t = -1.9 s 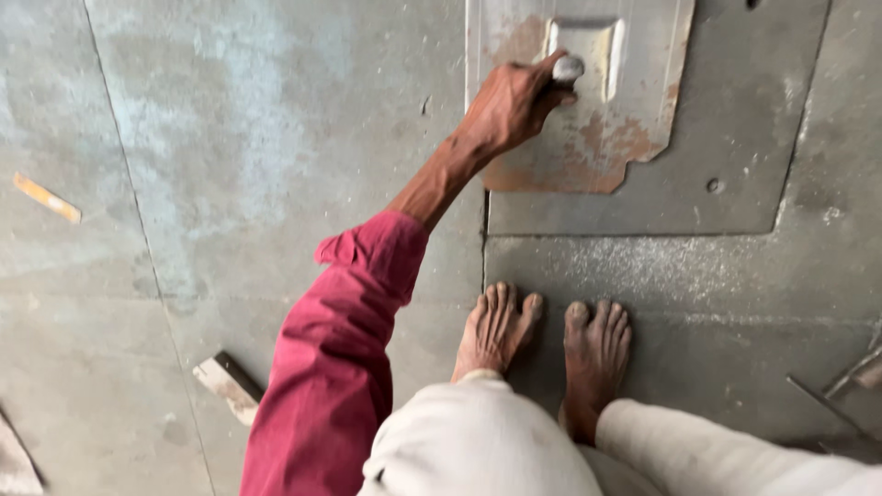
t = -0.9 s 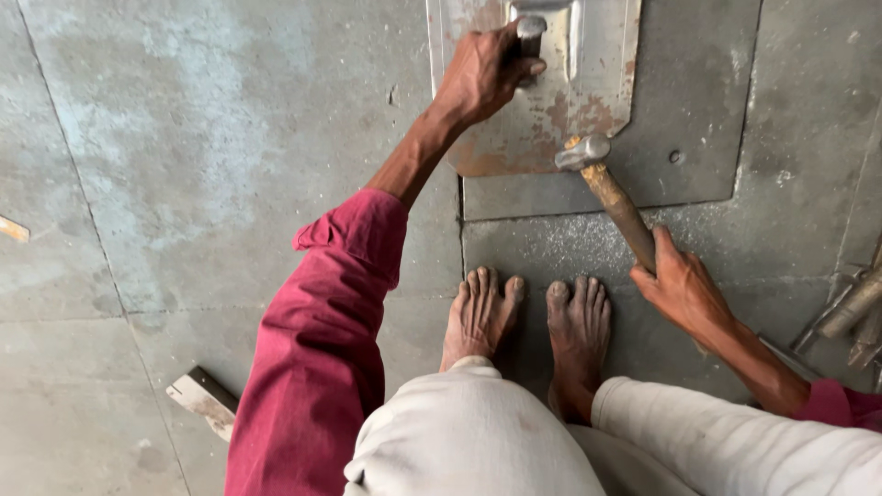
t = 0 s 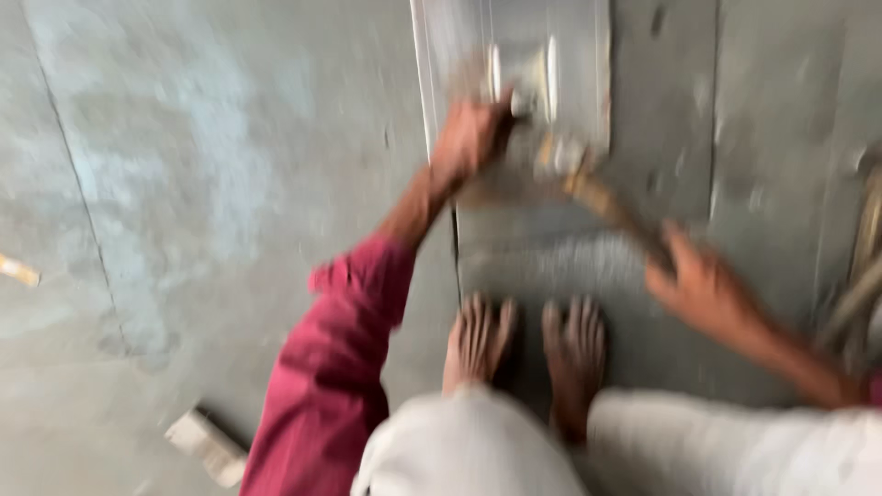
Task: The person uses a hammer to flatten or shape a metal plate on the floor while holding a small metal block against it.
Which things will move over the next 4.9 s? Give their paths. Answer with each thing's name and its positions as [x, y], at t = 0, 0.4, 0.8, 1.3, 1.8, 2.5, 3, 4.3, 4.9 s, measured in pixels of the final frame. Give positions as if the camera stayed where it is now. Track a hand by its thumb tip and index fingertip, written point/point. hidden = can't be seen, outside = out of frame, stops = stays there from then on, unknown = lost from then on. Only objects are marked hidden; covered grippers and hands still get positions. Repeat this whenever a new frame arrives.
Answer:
wooden-handled hammer with yellow neck: [616, 214] [611, 232] [826, 135] [654, 163] [609, 235] [607, 233] hidden [640, 210] [658, 197]
short steel chisel: [521, 105] [530, 61] [540, 68] [539, 65] [523, 37] [577, 47] [582, 63] [560, 56] [572, 63]
left hand: [543, 102]/[537, 78] [544, 71]/[532, 51] [545, 87]/[539, 46] [537, 93]/[533, 60] [537, 43]/[527, 40] [580, 68]/[569, 45] [575, 83]/[568, 63] [558, 74]/[561, 37] [561, 77]/[563, 51]
right hand: [635, 274]/[650, 237] [623, 286]/[642, 252] [558, 311]/[563, 289] [664, 250]/[681, 224] [620, 289]/[630, 281] [612, 269]/[625, 260] [558, 297]/[564, 292] [647, 264]/[658, 251] [557, 294]/[562, 288]

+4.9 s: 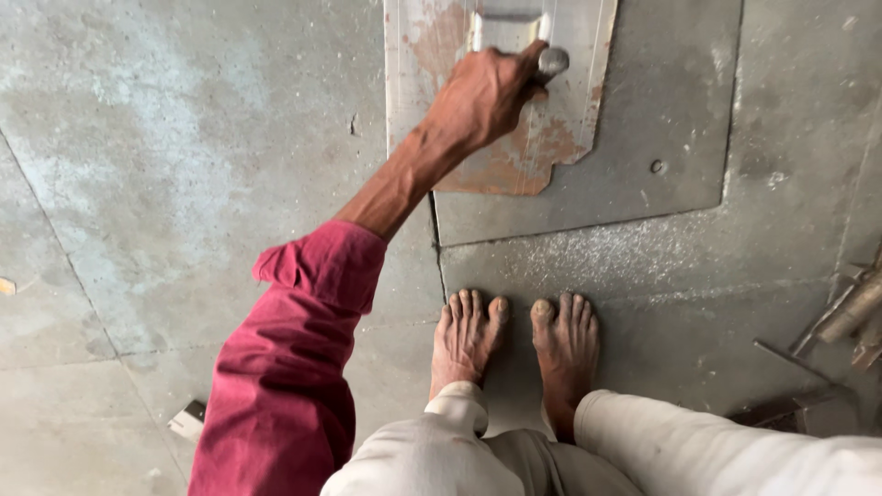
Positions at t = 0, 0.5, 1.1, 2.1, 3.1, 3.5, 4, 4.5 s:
wooden-handled hammer with yellow neck: [651, 209] [669, 200] [829, 145] [657, 183] [681, 207] [692, 218] [759, 170] [601, 140]
short steel chisel: [549, 66] [521, 69] [525, 65] [525, 70] [512, 81] [504, 92] [483, 71] [470, 88]
rusty metal plate with clipped corners: [503, 14] [503, 14] [503, 14] [503, 14] [503, 14] [521, 33] [512, 37] [508, 27]
small square metal cut-out: [507, 36] [507, 36] [507, 36] [507, 36] [507, 36] [522, 86] [502, 68] [493, 96]
left hand: [536, 83]/[538, 52] [524, 88]/[525, 48] [526, 86]/[530, 46] [521, 99]/[524, 62] [512, 93]/[514, 65] [498, 91]/[494, 71] [490, 79]/[491, 52] [479, 85]/[488, 74]
right hand: [545, 316]/[550, 310] [663, 269]/[678, 259] [546, 311]/[551, 304] [629, 283]/[650, 261] [546, 313]/[551, 304] [667, 286]/[673, 269] [552, 313]/[555, 297] [550, 317]/[556, 300]

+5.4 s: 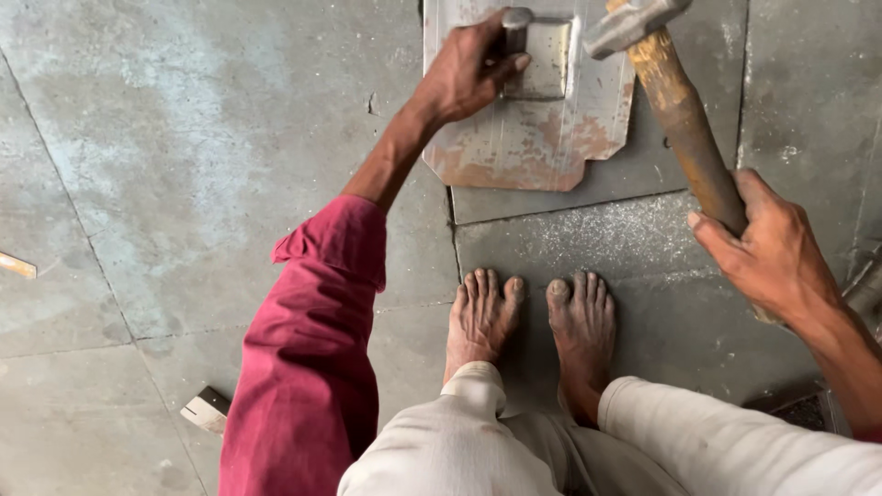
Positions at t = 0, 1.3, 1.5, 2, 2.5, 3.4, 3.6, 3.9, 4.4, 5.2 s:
wooden-handled hammer with yellow neck: [692, 145] [713, 111] [702, 157] [682, 286] outside [675, 154] [730, 206] stops
short steel chisel: [514, 39] [552, 57] [521, 71] [373, 120] [280, 152] stops
rusty metal plate with clipped corners: [540, 17] [535, 15] [535, 15] [535, 15] outside outside outside [615, 9] outside [576, 8]
small square metal cut-out: [542, 59] [552, 50] [552, 50] [552, 50] [574, 32] [579, 42] [581, 45] [537, 76] [494, 55] [364, 62]
left hand: [519, 64]/[521, 37] [549, 79]/[540, 47] [530, 81]/[521, 60] [389, 127]/[368, 118] [459, 11]/[426, 34] [530, 17]/[484, 8] [538, 198]/[486, 190] [491, 125]/[455, 104] [445, 67]/[444, 71] [340, 75]/[341, 92]
right hand: [562, 299]/[567, 285] [582, 272]/[592, 261] [714, 237]/[734, 218] [684, 341]/[666, 349] [829, 291]/[808, 289] [623, 208]/[604, 206] [703, 247]/[700, 246] [625, 122]/[615, 123] [573, 18]/[573, 15] [568, 33]/[567, 30]

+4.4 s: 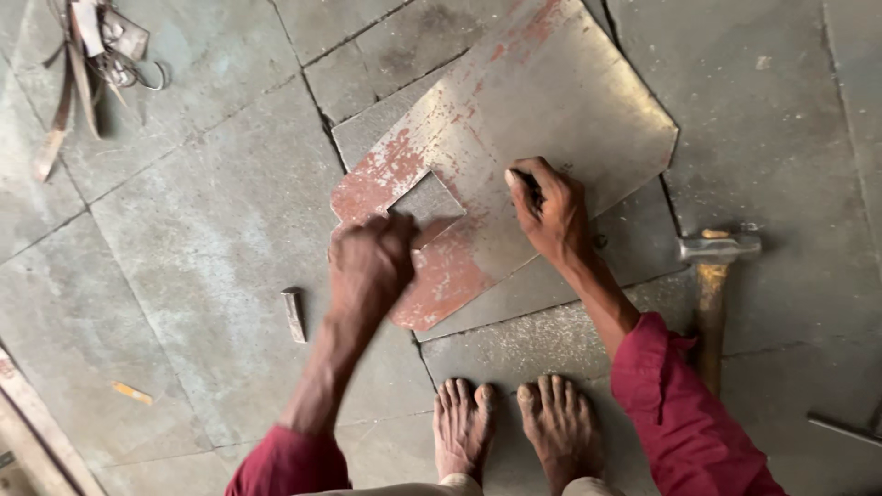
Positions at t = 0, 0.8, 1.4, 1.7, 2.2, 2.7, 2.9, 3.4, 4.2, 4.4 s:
wooden-handled hammer with yellow neck: [711, 324] [711, 324] [711, 324] [711, 324] [817, 330] [496, 218] [466, 206] [463, 214] [475, 211] [484, 207]
rusty metal plate with clipped corners: [507, 152] [504, 175] [513, 167] [488, 171] [499, 181] [540, 154] [546, 141] [556, 143] [551, 137] [553, 151]
small square metal cut-out: [431, 231] [352, 239] [135, 166] hidden hidden hidden hidden hidden hidden hidden
left hand: [411, 233]/[413, 235] [341, 246]/[345, 257] [308, 236]/[329, 238] [350, 239]/[348, 236] [385, 252]/[390, 268] [449, 258]/[434, 213] [460, 254]/[440, 206] [454, 247]/[448, 219] [465, 250]/[438, 194] [469, 247]/[443, 188]
right hand: [512, 176]/[514, 171] [513, 186]/[517, 179] [567, 201]/[568, 200] [708, 338]/[768, 314] [819, 335]/[803, 330] [574, 251]/[579, 190] [535, 225]/[517, 173] [526, 225]/[499, 182] [541, 226]/[514, 181] [543, 221]/[517, 178]

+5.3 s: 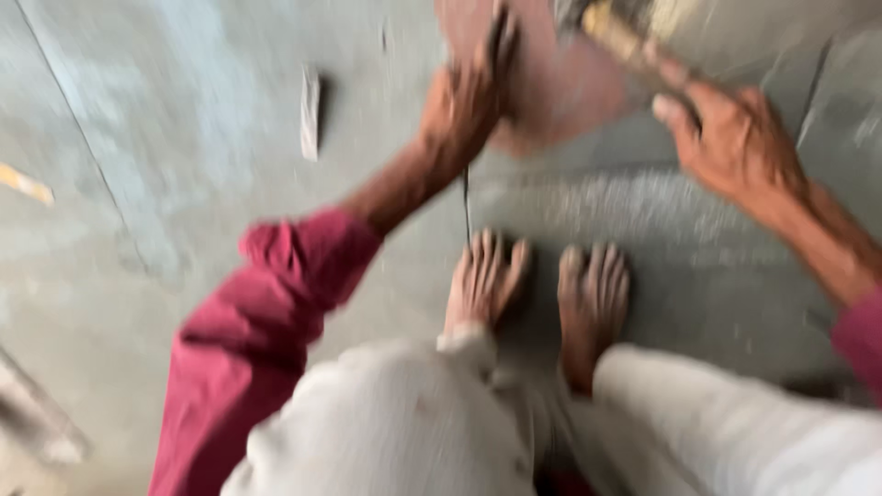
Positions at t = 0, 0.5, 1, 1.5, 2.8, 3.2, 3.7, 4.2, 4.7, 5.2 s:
wooden-handled hammer with yellow neck: [641, 62] [654, 108] [681, 104] [738, 69] outside outside outside [672, 41] [661, 39] [749, 244]
rusty metal plate with clipped corners: [675, 14] [689, 14] [688, 13] [682, 0] outside outside outside outside outside outside
left hand: [505, 122]/[510, 24] [513, 142]/[511, 41] [498, 145]/[496, 58] [502, 141]/[503, 64] [511, 146]/[509, 48] [506, 131]/[506, 46] [508, 121]/[513, 31] [530, 154]/[528, 58] [531, 115]/[528, 65] [453, 183]/[444, 147]
right hand: [667, 121]/[663, 60] [669, 150]/[667, 92] [675, 146]/[683, 82] [718, 136]/[738, 79] [718, 62]/outside [718, 40]/outside [704, 52]/outside [674, 95]/[680, 27] [663, 86]/[666, 18] [731, 163]/[727, 130]

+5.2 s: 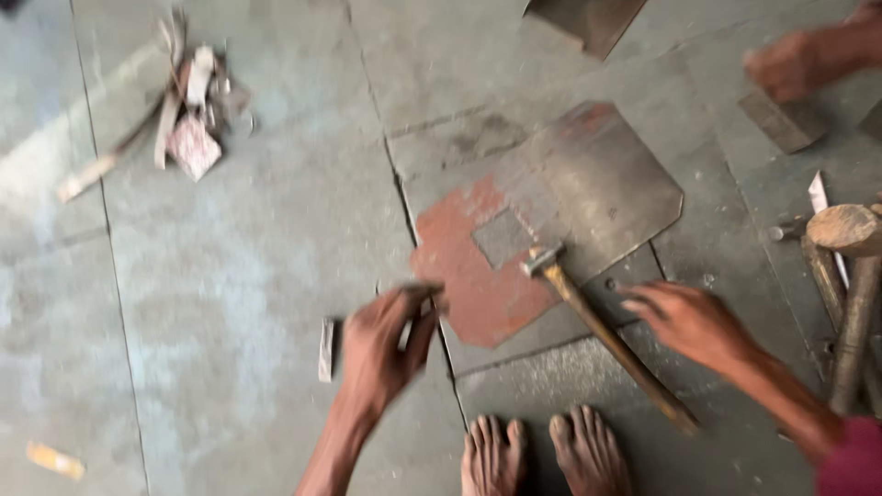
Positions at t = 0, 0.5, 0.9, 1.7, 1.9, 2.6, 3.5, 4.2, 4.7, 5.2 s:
wooden-handled hammer with yellow neck: [599, 331] [599, 331] [599, 331] [599, 331] [599, 331] [599, 331] [599, 331] [599, 331] [640, 361] [663, 403]
rusty metal plate with clipped corners: [554, 218] [554, 218] [554, 218] [554, 218] [554, 218] [554, 218] [554, 218] [554, 218] [615, 262] [773, 202]
left hand: [438, 327]/[430, 303] [539, 393]/[515, 369] [533, 379]/[521, 354] [493, 404]/[499, 371] [495, 396]/[507, 363] [507, 403]/[510, 379] [511, 422]/[518, 389] [496, 444]/[491, 419] [402, 269]/[395, 258] [399, 259]/[396, 253]
right hand: [631, 303]/[621, 283] [680, 254]/[670, 226] [667, 319]/[662, 294] [555, 404]/[555, 367] [560, 401]/[558, 372] [565, 398]/[568, 386] [574, 408]/[575, 396] [566, 441]/[566, 408] [589, 374]/[599, 321] [597, 387]/[609, 360]

